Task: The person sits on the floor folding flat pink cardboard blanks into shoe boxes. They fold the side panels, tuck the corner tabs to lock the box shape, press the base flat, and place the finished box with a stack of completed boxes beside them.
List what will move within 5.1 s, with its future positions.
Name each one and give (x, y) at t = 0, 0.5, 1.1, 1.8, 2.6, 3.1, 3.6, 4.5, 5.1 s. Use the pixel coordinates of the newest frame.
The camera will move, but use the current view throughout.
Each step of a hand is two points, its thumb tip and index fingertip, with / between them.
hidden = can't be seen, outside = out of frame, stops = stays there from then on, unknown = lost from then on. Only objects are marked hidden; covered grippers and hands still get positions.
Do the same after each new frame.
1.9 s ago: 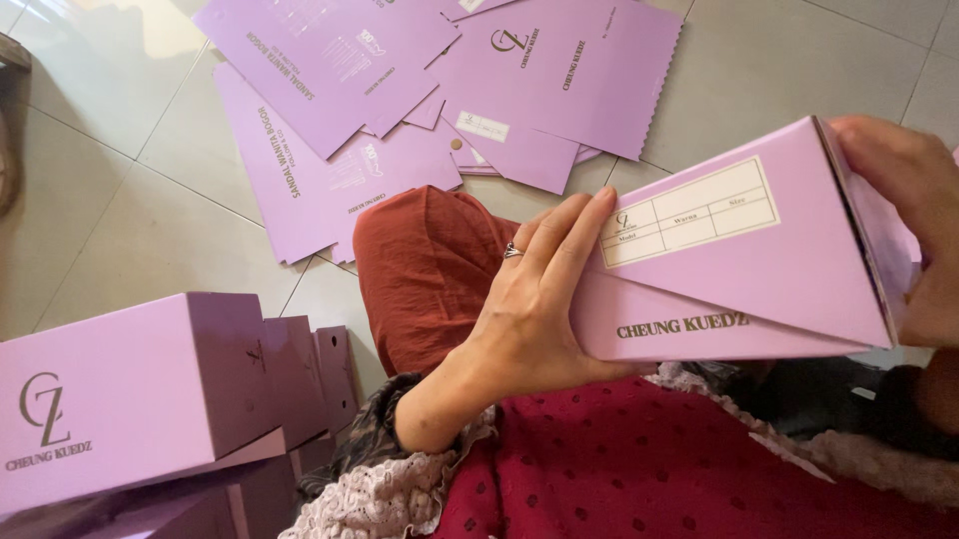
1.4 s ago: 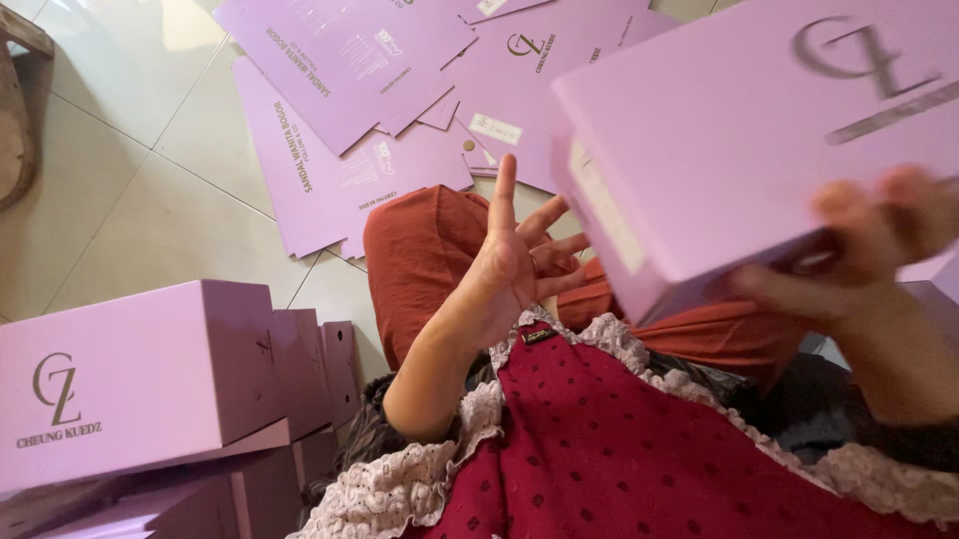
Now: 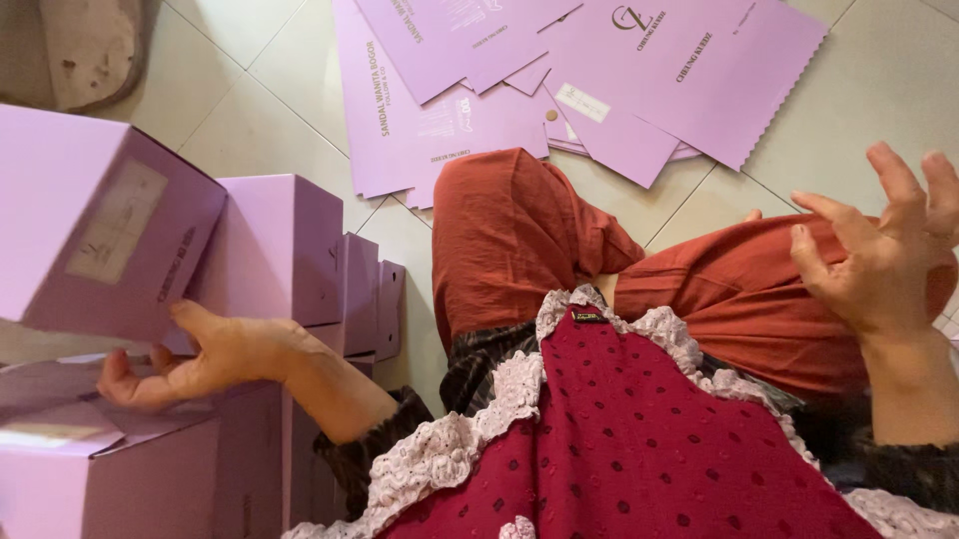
assembled pink shoe box: (82, 225) (82, 183) (82, 128) (18, 181) (131, 280) (151, 303) (142, 288) (430, 2) outside
right hand: (811, 232)/(813, 211) (802, 235)/(802, 215) (784, 238)/(786, 233) (318, 229)/(293, 121) (401, 302)/(365, 260) outside (381, 255)/(356, 167) outside outside

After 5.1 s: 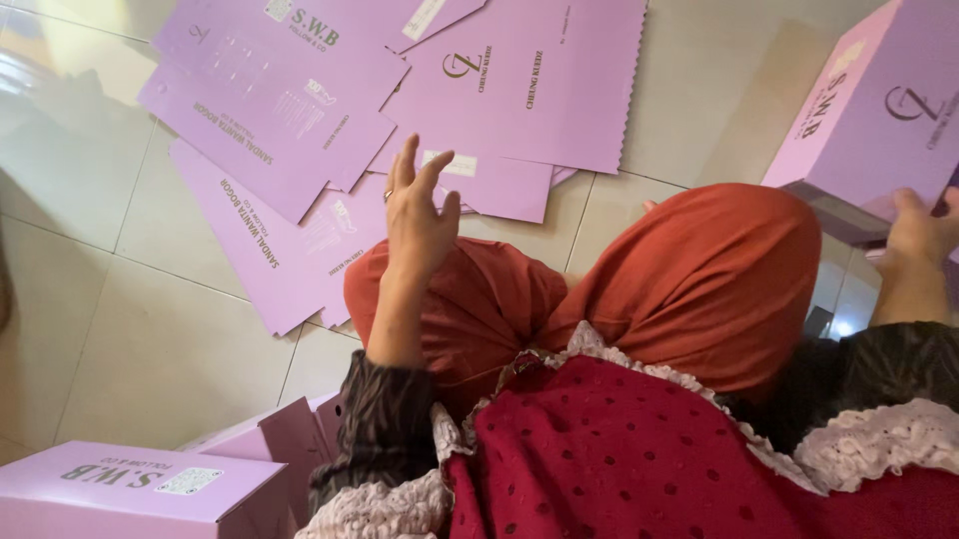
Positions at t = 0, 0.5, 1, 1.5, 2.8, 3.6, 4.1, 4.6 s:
assembled pink shoe box: (884, 120) (853, 127) (817, 134) stops
pink cardboard box blank: (285, 75) (285, 75) (285, 75) (285, 75) (311, 89) (188, 56) hidden hidden
pink cardboard box blank: (502, 87) (502, 87) (502, 87) (498, 79) (485, 84) (475, 90) (503, 98) (503, 98)
left hand: (450, 198)/(447, 156) (462, 195)/(447, 161) (469, 224)/(458, 168) (463, 210)/(469, 166) (360, 175)/(350, 186) (193, 111)/(143, 95) unknown

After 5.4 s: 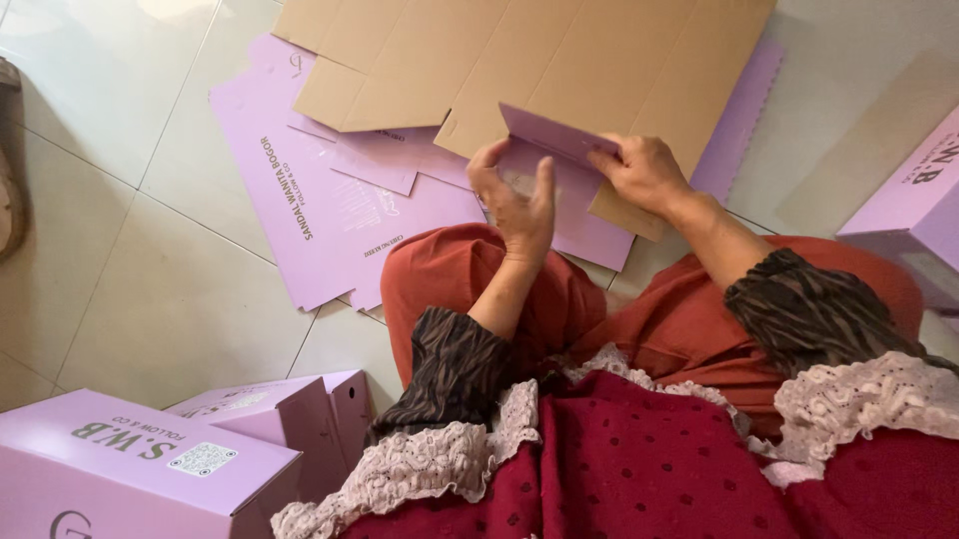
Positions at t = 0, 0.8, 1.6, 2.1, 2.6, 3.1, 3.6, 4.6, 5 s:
pink cardboard box blank: (547, 52) (554, 74) (613, 94) (563, 97) (574, 102) (568, 79) (553, 80) (584, 87) (584, 88)
left hand: (549, 161)/(508, 142) (467, 132)/(457, 113) (491, 153)/(479, 113) (474, 144)/(399, 97) (492, 153)/(458, 76) (398, 124)/(398, 104) (418, 195)/(400, 195) (538, 171)/(526, 164) (541, 147)/(528, 155)
right hand: (592, 158)/(589, 146) (810, 14)/outside (742, 62)/(732, 13) (679, 104)/outside (694, 104)/outside (717, 62)/(710, 1) (702, 88)/(733, 37) (623, 181)/(622, 190) (628, 178)/(633, 181)

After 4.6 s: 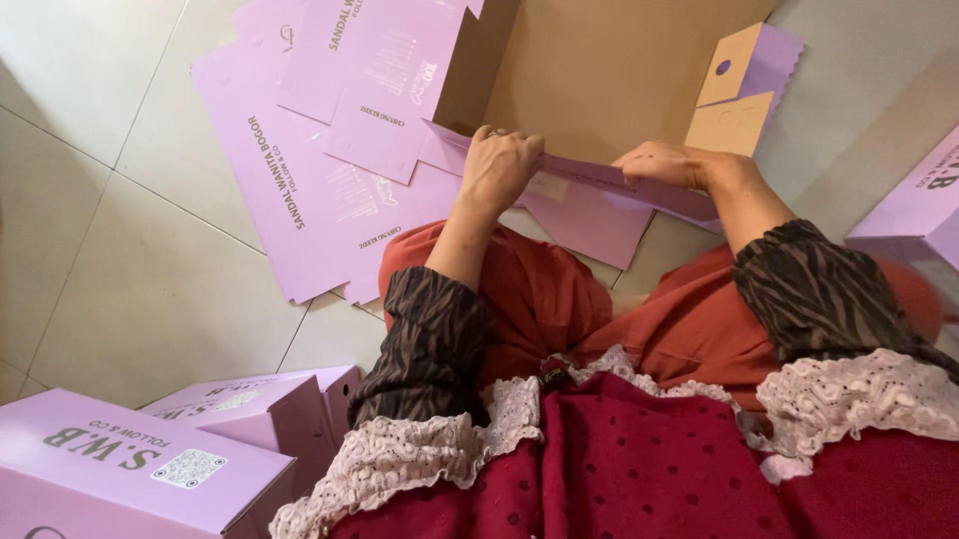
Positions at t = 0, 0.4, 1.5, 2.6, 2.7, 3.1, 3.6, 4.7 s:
pink cardboard box blank: (599, 75) (599, 76) (485, 73) (541, 68) (565, 75) (576, 75) stops
left hand: (545, 162)/(532, 155) (549, 138)/(534, 145) (571, 149)/(534, 147) (555, 153)/(544, 150) (569, 167)/(561, 161) (572, 166)/(568, 161) (572, 160)/(572, 164) (584, 142)/(580, 147)
right hand: (632, 175)/(630, 185) (637, 172)/(641, 175) (624, 138)/(598, 122) (589, 158)/(598, 146) (586, 164)/(600, 148) (588, 160)/(615, 151) (584, 162)/(586, 177) (604, 156)/(601, 167)

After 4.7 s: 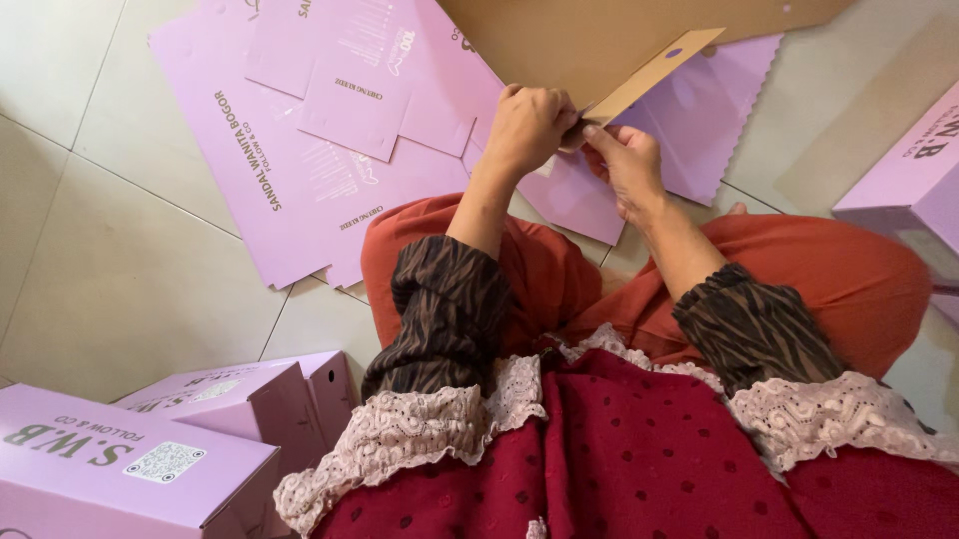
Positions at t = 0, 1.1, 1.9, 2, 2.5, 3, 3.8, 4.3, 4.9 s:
left hand: (571, 114)/(566, 119) (566, 112)/(567, 111) (571, 110)/(578, 106) (580, 117)/(581, 110) (566, 148)/(583, 111) (557, 126)/(562, 121) (557, 138)/(556, 128) (567, 146)/(567, 133) (560, 134)/(570, 127)
right hand: (591, 128)/(589, 140) (587, 124)/(581, 139) (582, 121)/(582, 140) (583, 122)/(582, 141) (585, 139)/(603, 154) (583, 126)/(584, 122) (575, 105)/(583, 96) (592, 133)/(591, 143) (586, 134)/(581, 139)

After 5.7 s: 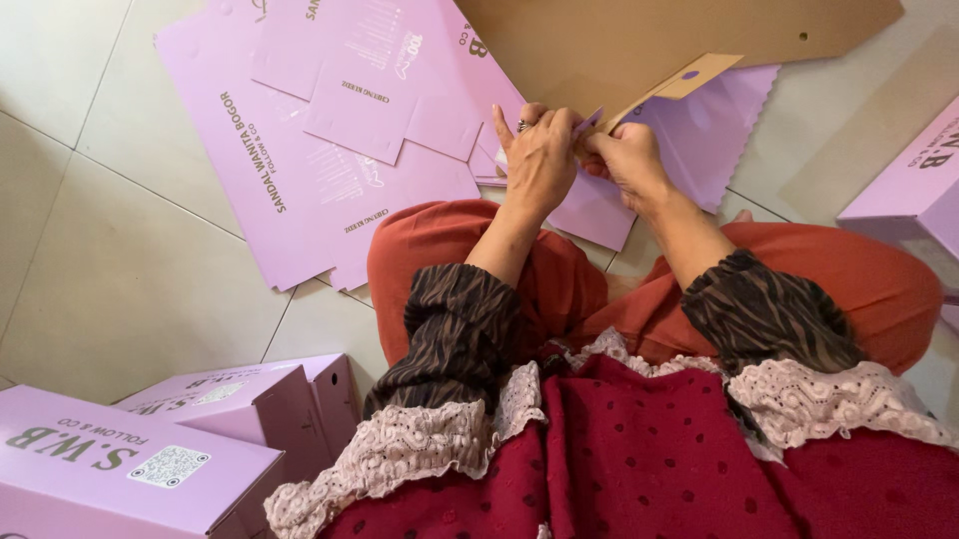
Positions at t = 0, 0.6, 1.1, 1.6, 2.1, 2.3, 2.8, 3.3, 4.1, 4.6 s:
pink cardboard box blank: (587, 42) (588, 39) (587, 39) (592, 36) (591, 43) (589, 46) (580, 50) (574, 51) (571, 57) (560, 54)
left hand: (565, 137)/(574, 128) (570, 140)/(579, 127) (574, 142)/(578, 139) (577, 152)/(587, 145) (560, 129)/(560, 128) (567, 120)/(562, 132) (548, 143)/(545, 131) (548, 157)/(549, 151) (545, 155)/(547, 151) (551, 151)/(555, 148)
right hand: (587, 138)/(587, 145) (585, 138)/(582, 141) (589, 138)/(583, 141) (600, 131)/(590, 137) (579, 139)/(570, 147) (577, 136)/(570, 148) (570, 146)/(561, 153) (572, 155)/(561, 151) (561, 151)/(558, 150) (589, 131)/(595, 127)

